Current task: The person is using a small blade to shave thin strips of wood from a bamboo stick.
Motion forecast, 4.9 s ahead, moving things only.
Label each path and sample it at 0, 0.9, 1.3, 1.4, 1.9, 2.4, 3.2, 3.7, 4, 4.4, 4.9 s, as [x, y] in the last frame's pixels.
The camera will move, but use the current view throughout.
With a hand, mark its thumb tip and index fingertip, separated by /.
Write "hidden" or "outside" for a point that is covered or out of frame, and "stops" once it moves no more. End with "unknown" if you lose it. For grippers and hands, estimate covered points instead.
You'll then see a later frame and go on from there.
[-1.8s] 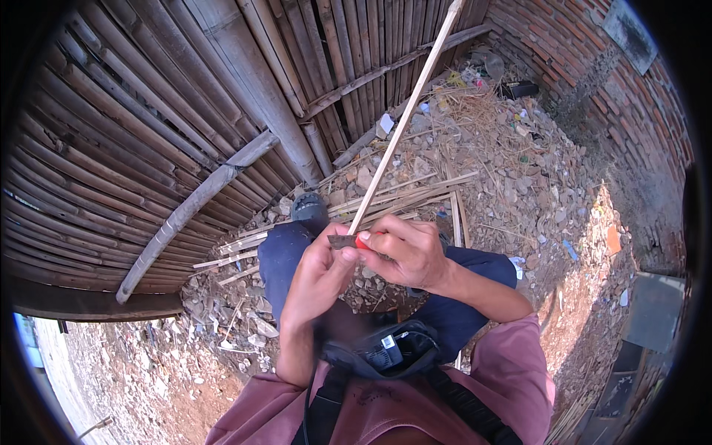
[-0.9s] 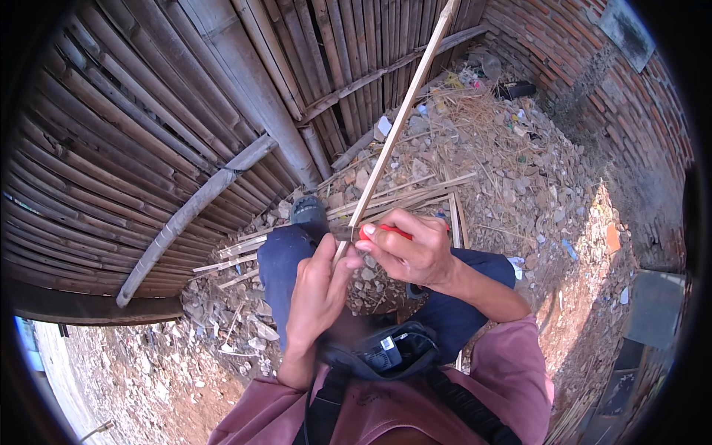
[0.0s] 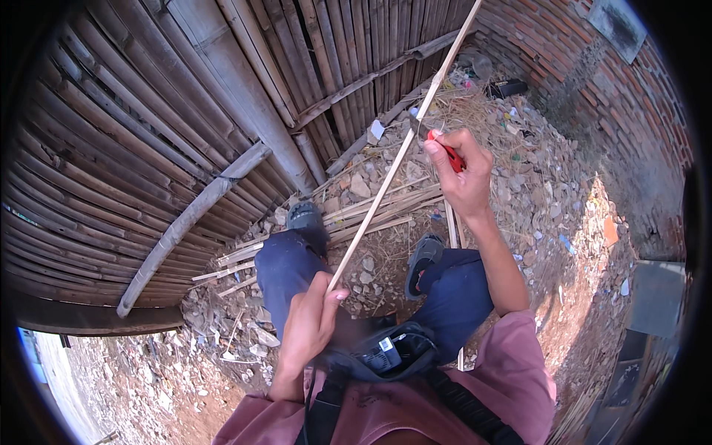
long pale bamboo stick: [400, 156] [396, 156] [390, 153] [386, 153] [384, 161] [364, 196] [411, 189] [375, 158] [343, 146] [352, 144] [355, 139]
red utility knife: [443, 150] [445, 130] [437, 131] [434, 130] [421, 133] [474, 146] [489, 133] [442, 155] [363, 240] [354, 261] [353, 262]
left hand: [340, 286]/[335, 293] [331, 297]/[323, 302] [328, 293]/[322, 298] [327, 293]/[322, 300] [325, 297]/[319, 304] [315, 301]/[310, 308] [319, 319]/[306, 303] [342, 304]/[332, 308] [352, 281]/[337, 283] [363, 283]/[347, 272] [371, 285]/[350, 278]
right hand: [427, 145]/[437, 144] [432, 130]/[440, 128] [423, 125]/[432, 129] [423, 126]/[430, 133] [415, 139]/[424, 134] [473, 109]/[458, 107] [492, 96]/[469, 98] [443, 159]/[438, 147] [349, 257]/[364, 231] [344, 275]/[355, 252] [344, 273]/[355, 256]

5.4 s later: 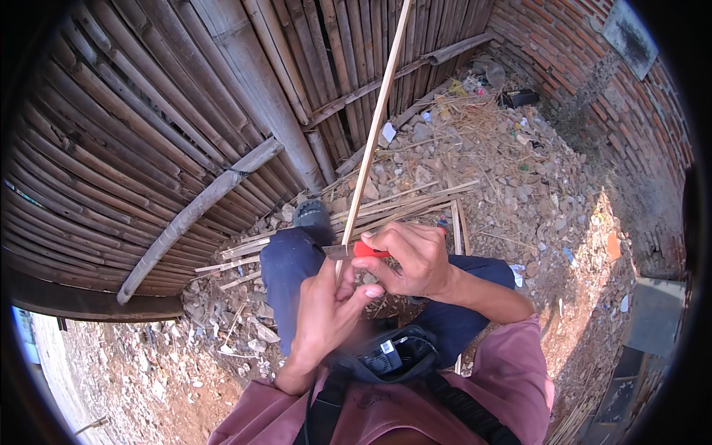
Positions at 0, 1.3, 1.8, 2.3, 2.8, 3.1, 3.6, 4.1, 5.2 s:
long pale bamboo stick: [373, 137] [390, 158] [397, 172] [395, 180] [391, 182] [389, 191] [388, 203] [345, 162] [372, 173]
red utility knife: [368, 250] [429, 154] [454, 113] [460, 109] [461, 136] [459, 134] [459, 144] [463, 158] [451, 145]
left hand: [381, 284]/[353, 268] [362, 315]/[331, 315] [343, 331]/[321, 331] [319, 321]/[312, 330] [300, 316]/[291, 326] [299, 314]/[288, 322] [297, 312]/[285, 320] [269, 304]/[260, 318] [257, 300]/[234, 279]
right hand: [356, 261]/[372, 242] [408, 151]/[426, 146] [444, 105]/[453, 110] [447, 101]/[455, 102] [460, 112]/[444, 128] [442, 138]/[446, 132] [461, 145]/[454, 138] [456, 127]/[440, 122] [458, 150]/[437, 123]

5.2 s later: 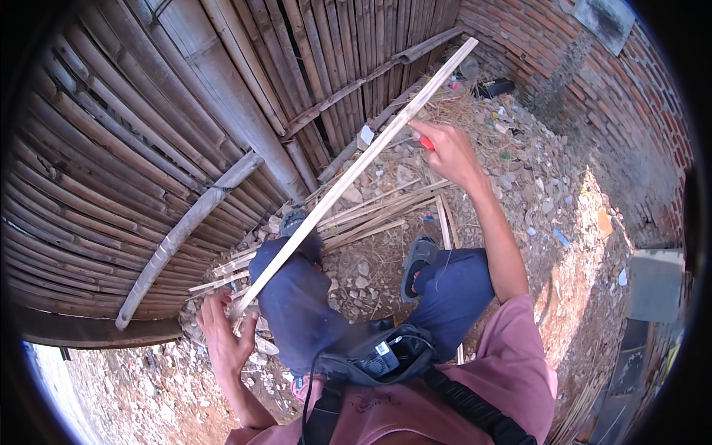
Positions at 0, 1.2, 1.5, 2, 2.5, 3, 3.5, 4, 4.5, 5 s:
long pale bamboo stick: [349, 177] [352, 222] [330, 219] [317, 204] [344, 202] [358, 195] [356, 192] [360, 195] [349, 198] [348, 203]
red utility knife: [426, 141] [409, 226] [422, 236] [468, 138] [385, 205] [376, 224] [372, 231] [376, 224] [371, 225] [376, 219]
left hand: [251, 312]/[227, 293] [323, 252]/[325, 228] [294, 257]/[292, 235] [284, 255]/[297, 251] [307, 267]/[316, 265] [319, 272]/[332, 262] [328, 276]/[328, 257] [329, 278]/[330, 260] [315, 276]/[313, 258] [319, 275]/[314, 255]
right hand: [434, 145]/[411, 121] [418, 218]/[377, 215] [423, 234]/[387, 241] [439, 134]/[449, 117] [368, 219]/[380, 192] [356, 240]/[372, 216] [355, 246]/[365, 223] [364, 239]/[371, 219] [354, 241]/[364, 221] [364, 233]/[366, 221]

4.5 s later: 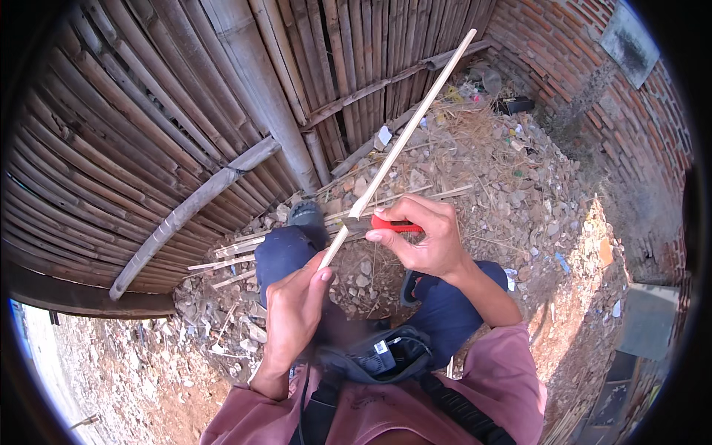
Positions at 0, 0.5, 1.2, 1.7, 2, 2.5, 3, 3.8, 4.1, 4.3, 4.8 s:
long pale bamboo stick: [368, 194] [367, 199] [353, 195] [374, 189] [376, 188] [369, 183] [383, 175] [376, 213] [365, 168] [384, 168] [384, 171]
red utility knife: [388, 224] [392, 218] [407, 209] [388, 227] [391, 225] [416, 210] [393, 229] [500, 160] [398, 226] [390, 231] [394, 225]
left hand: [326, 268]/[324, 250] [330, 267]/[326, 247] [322, 267]/[316, 249] [336, 274]/[334, 255] [338, 274]/[335, 254] [336, 275]/[329, 254] [344, 278]/[345, 260] [335, 289]/[327, 272] [335, 276]/[324, 255] [344, 279]/[334, 256] [345, 278]/[335, 257]
right hand: [369, 238]/[382, 219] [379, 231]/[383, 219] [384, 222]/[400, 203] [365, 241]/[382, 222] [371, 238]/[385, 220] [392, 217]/[413, 205] [370, 240]/[387, 224] [466, 151]/[482, 152] [379, 236]/[395, 219] [371, 245]/[385, 225] [374, 237]/[388, 218]

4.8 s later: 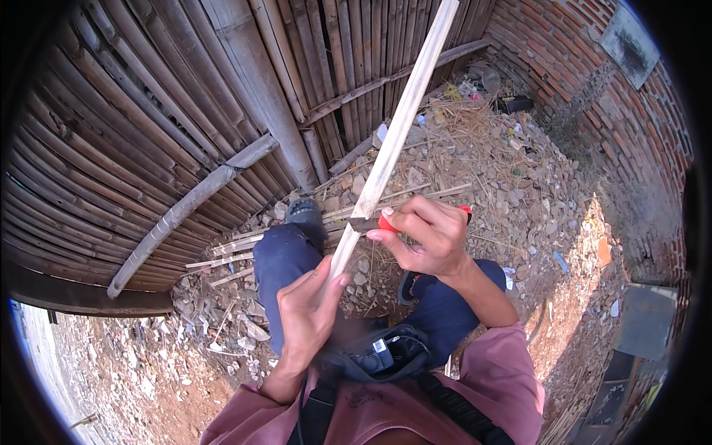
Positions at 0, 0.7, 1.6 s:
long pale bamboo stick: [383, 169] [365, 179] [387, 184]
red utility knife: [393, 222] [475, 167] [425, 190]
left hand: [344, 276]/[333, 254] [326, 283]/[316, 264] [339, 289]/[336, 271]
right hand: [373, 235]/[387, 215] [458, 157]/[467, 157] [416, 179]/[432, 175]

